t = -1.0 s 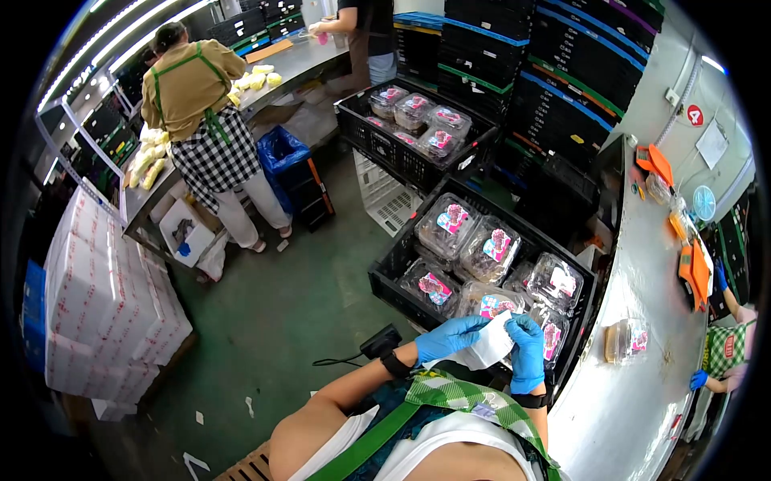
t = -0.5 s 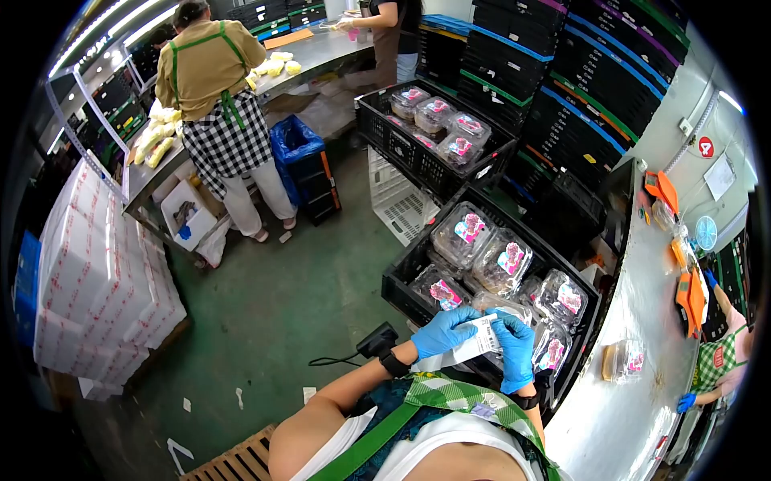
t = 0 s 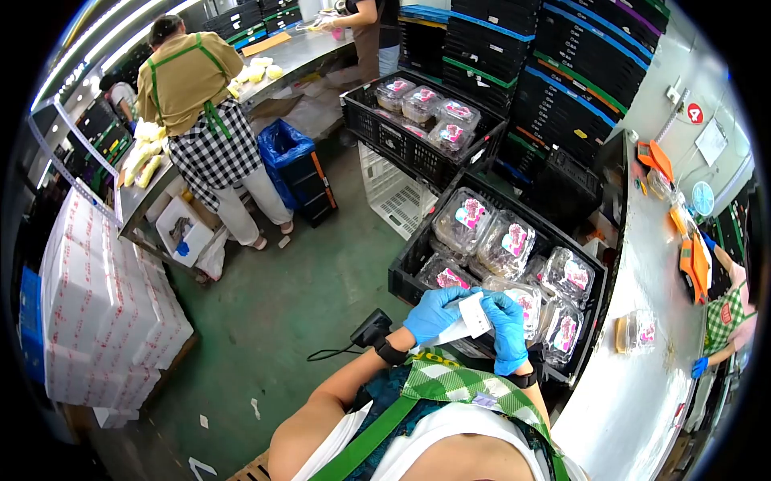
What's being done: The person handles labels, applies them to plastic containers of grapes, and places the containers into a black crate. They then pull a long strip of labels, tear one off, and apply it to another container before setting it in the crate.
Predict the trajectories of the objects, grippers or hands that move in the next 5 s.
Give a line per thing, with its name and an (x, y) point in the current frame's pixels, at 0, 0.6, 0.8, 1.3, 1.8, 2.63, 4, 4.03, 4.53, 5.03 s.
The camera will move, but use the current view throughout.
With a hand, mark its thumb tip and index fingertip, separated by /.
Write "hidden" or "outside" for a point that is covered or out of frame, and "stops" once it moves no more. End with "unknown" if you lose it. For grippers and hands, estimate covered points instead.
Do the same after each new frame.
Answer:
clear plastic container with yellow pad: (636, 332) (636, 332) (636, 332) (636, 332) (636, 332) (636, 332) (636, 334) (633, 333) (632, 333) (591, 317)
white barcode label: (475, 315) (459, 321) (463, 330) (466, 340) (477, 342) (553, 348) (567, 319) (565, 321) (566, 327) (516, 329)
white label backing strip: (451, 331) (440, 337) (447, 341) (451, 344) (454, 346) (467, 344) (542, 357) (540, 358) (541, 360) (481, 336)
left hand: (464, 309)/(473, 293) (458, 303)/(463, 299) (465, 311)/(466, 306) (472, 323)/(465, 313) (472, 317)/(470, 317) (490, 310)/(496, 304) (555, 331)/(550, 333) (554, 332)/(549, 334) (559, 335)/(551, 337) (510, 321)/(507, 316)
right hand: (485, 303)/(481, 298) (464, 317)/(472, 291) (469, 325)/(475, 303) (473, 334)/(479, 318) (494, 339)/(501, 327) (560, 358)/(560, 355) (655, 332)/(649, 327) (654, 332)/(648, 328) (647, 339)/(640, 331) (580, 328)/(555, 312)

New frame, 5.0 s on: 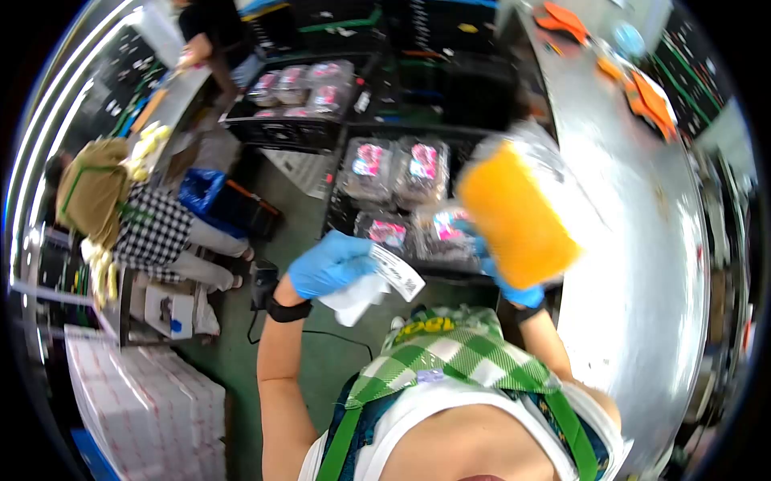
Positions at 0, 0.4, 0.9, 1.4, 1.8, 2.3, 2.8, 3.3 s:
clear plastic container with yellow pad: (525, 207) (429, 262) (430, 260) (460, 257) (481, 199) (368, 220) stops
white barcode label: (396, 272) (384, 301) (388, 289) (420, 285) hidden hidden hidden hidden
white label backing strip: (355, 297) (334, 324) (341, 318) (386, 295) (350, 332) (348, 354) (328, 291) hidden
left hand: (379, 269)/(382, 263) (360, 297)/(369, 291) (366, 283)/(362, 286) (401, 274)/(380, 273) (348, 300)/(354, 316) (340, 325)/(342, 341) (332, 266)/(339, 275) (349, 258)/(353, 255)
right hand: (510, 227)/(471, 223) (429, 267)/(379, 272) (434, 268)/(383, 267) (460, 287)/(448, 265) (514, 199)/(486, 190) (369, 200)/(351, 189) (338, 325)/(329, 290) (626, 399)/(633, 404)

